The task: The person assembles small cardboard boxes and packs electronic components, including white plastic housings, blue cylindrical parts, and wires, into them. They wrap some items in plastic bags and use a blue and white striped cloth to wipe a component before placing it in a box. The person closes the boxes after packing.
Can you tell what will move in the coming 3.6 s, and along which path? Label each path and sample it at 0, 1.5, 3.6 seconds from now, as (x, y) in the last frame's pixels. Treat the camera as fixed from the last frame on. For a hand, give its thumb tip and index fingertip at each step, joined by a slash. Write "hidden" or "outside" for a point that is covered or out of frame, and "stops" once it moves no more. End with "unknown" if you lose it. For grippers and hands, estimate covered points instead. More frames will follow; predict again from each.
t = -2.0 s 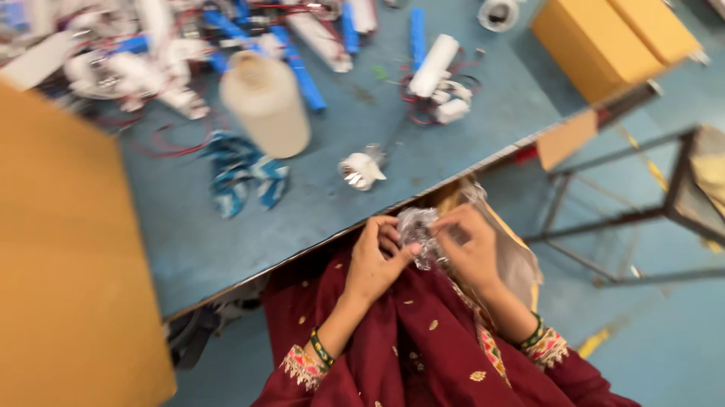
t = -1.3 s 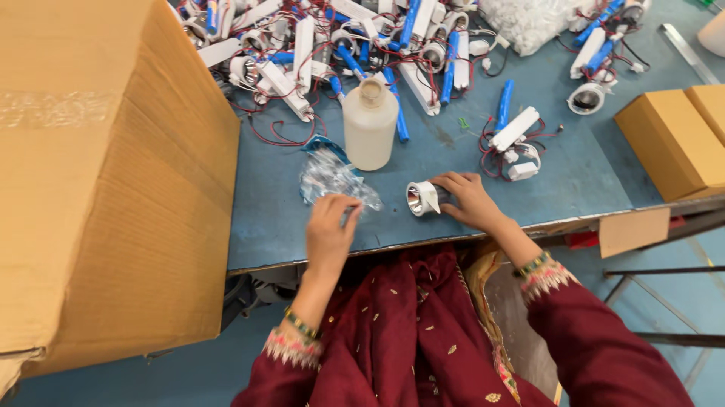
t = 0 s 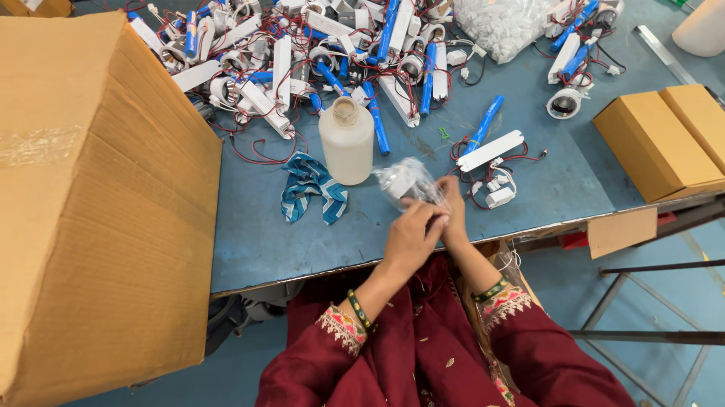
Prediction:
clear plastic bag: (410, 184) (402, 183) (423, 193)
large cardboard carton: (96, 203) (96, 203) outside
left hand: (441, 218)/(440, 213) (416, 219)/(385, 192) (237, 310)/(226, 289)
right hand: (415, 199)/(435, 183) (401, 202)/(401, 190) unknown

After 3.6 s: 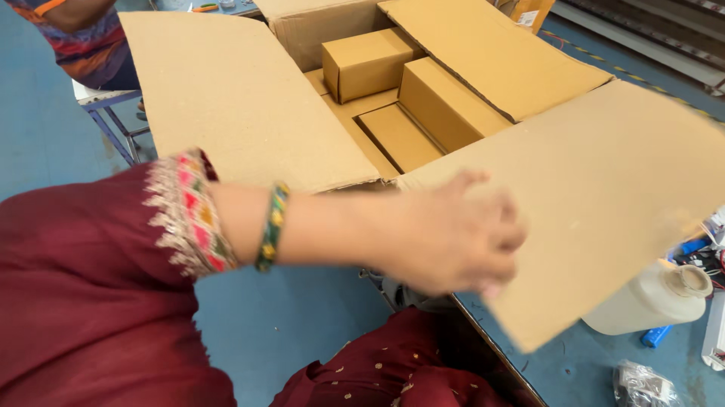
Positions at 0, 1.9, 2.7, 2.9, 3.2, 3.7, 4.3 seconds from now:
small brown cardboard box: (451, 104) (396, 108) (422, 64) (415, 126) (399, 278) outside outside
left hand: (483, 287)/(483, 266) (365, 41)/(351, 66) (388, 114)/(423, 25) unknown

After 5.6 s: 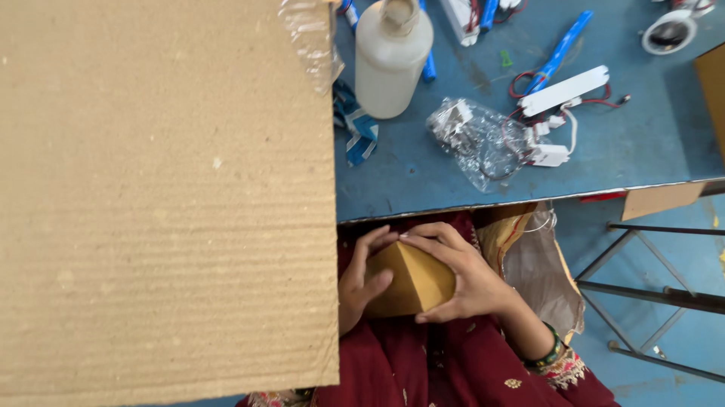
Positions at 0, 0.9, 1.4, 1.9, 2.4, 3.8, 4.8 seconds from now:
clear plastic bag: (480, 140) (480, 140) (480, 140) (480, 140) (480, 140) (498, 82) hidden
white and silver spotlight: (455, 123) (455, 123) (455, 123) (455, 123) (455, 123) (496, 80) hidden
small brown cardboard box: (406, 280) (402, 265) (372, 274) (396, 260) (416, 285) (374, 243) (403, 239)
left hand: (398, 284)/(389, 233) (350, 286)/(333, 246) (324, 286)/(306, 241) (307, 286)/(286, 241) (300, 325)/(282, 292) (350, 292)/(332, 264) (333, 284)/(318, 253)
right hand: (422, 319)/(408, 237) (475, 262)/(468, 210) (416, 253)/(408, 236) (401, 327)/(383, 289) (419, 291)/(419, 283) (493, 113)/(515, 79) (374, 262)/(359, 242)

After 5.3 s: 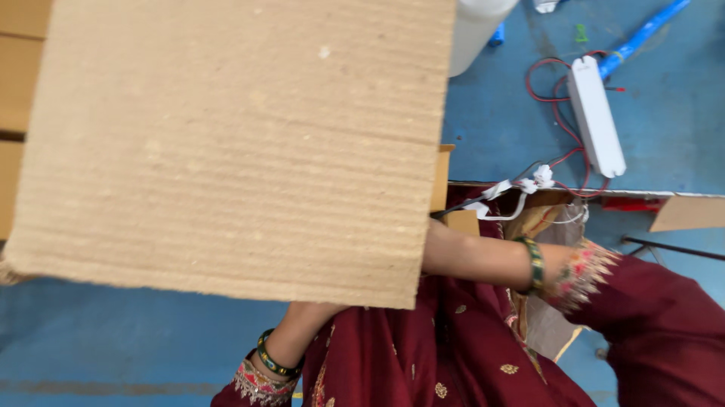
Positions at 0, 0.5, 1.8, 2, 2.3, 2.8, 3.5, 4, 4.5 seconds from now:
small brown cardboard box: (446, 209) (401, 222) (487, 81) (482, 76) stops
long white driver housing with wires: (597, 116) (597, 116) (597, 116) (594, 121) (576, 111) (680, 85) (644, 172) (648, 152) (593, 197)
blue cylindrical battery: (643, 36) (643, 36) (643, 36) (643, 36) (643, 36) (629, 25) (616, 27) stops
small white wired module: hidden (466, 199) (482, 196) (482, 196) (482, 196) (482, 196) (482, 196) (463, 205) (533, 115)
left hand: (375, 279)/(363, 233) (362, 276)/(336, 222) (440, 128)/(402, 15) (431, 129)/(402, 44) (409, 210)/(395, 173) (456, 248)/(463, 231) (439, 255)/(442, 234) (461, 213)/(464, 207) (542, 126)/(528, 106)
right hand: (383, 253)/(365, 245) (407, 261)/(387, 251) (527, 192)/(540, 176) (568, 163)/(606, 146) (556, 141)/(590, 122) (654, 121)/(670, 96) (644, 186)/(625, 163) (659, 159)/(610, 145) (564, 217)/(563, 181)

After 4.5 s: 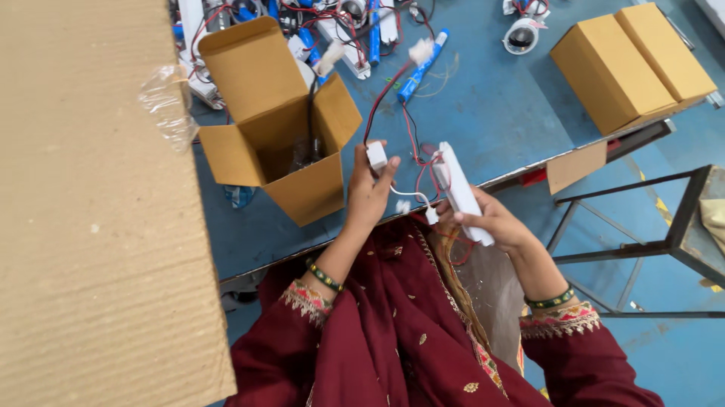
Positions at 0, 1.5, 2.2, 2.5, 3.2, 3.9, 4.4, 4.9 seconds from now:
long white driver housing with wires: (461, 194) (486, 189) (469, 151) (453, 148) (406, 106) (380, 145) (388, 145) (409, 157)
blue cylindrical battery: (423, 67) (423, 67) (423, 67) (423, 67) (423, 67) (409, 81) (443, 121) (418, 172)
small white wired module: (376, 156) (460, 137) (473, 121) (450, 113) (383, 86) (365, 98) (365, 93) (391, 104)
left hand: (397, 158)/(384, 146) (442, 137)/(435, 150) (436, 143)/(439, 121) (401, 124)/(354, 93) (421, 117)/(382, 95) (399, 128)/(377, 106) (409, 132)/(394, 118) (433, 149)/(421, 115)
right hand: (456, 217)/(445, 188) (474, 175)/(470, 176) (450, 134)/(443, 132) (432, 134)/(429, 131) (384, 119)/(389, 105) (417, 111)/(396, 93) (452, 77)/(441, 71) (447, 110)/(424, 107)

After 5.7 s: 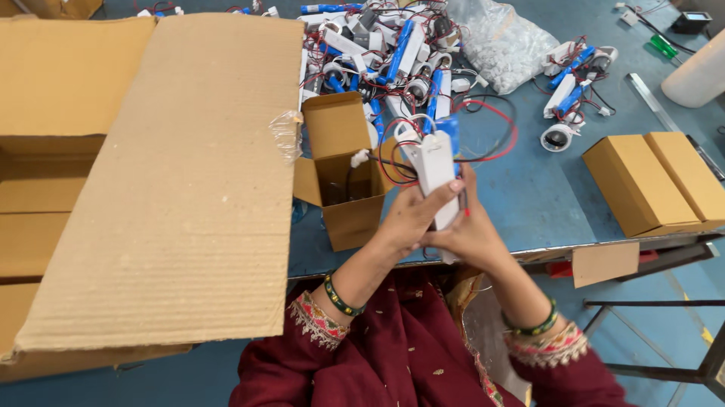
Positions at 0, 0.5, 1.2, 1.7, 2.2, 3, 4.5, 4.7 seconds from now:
small brown cardboard box: (349, 190) (349, 190) (356, 188) (371, 188) (365, 196) (372, 192) (359, 192) (360, 192)
long white driver housing with wires: (439, 187) (442, 164) (383, 143) (385, 161) (396, 162) (369, 186) (344, 189) (346, 188)
blue cylindrical battery: (452, 153) (438, 123) (432, 111) (453, 83) (394, 116) (367, 164) (357, 154) (359, 150)
left hand: (449, 183)/(459, 187) (456, 171)/(465, 176) (359, 213)/(348, 180) (356, 218)/(349, 203) (356, 219)/(347, 201) (356, 215)/(339, 191) (347, 195)/(342, 171) (351, 195)/(342, 170)
right hand: (417, 238)/(457, 161) (433, 204)/(439, 166) (430, 156)/(424, 119) (431, 140)/(426, 137) (390, 184)/(394, 175) (395, 162)/(371, 109) (350, 150)/(357, 131) (353, 150)/(359, 133)

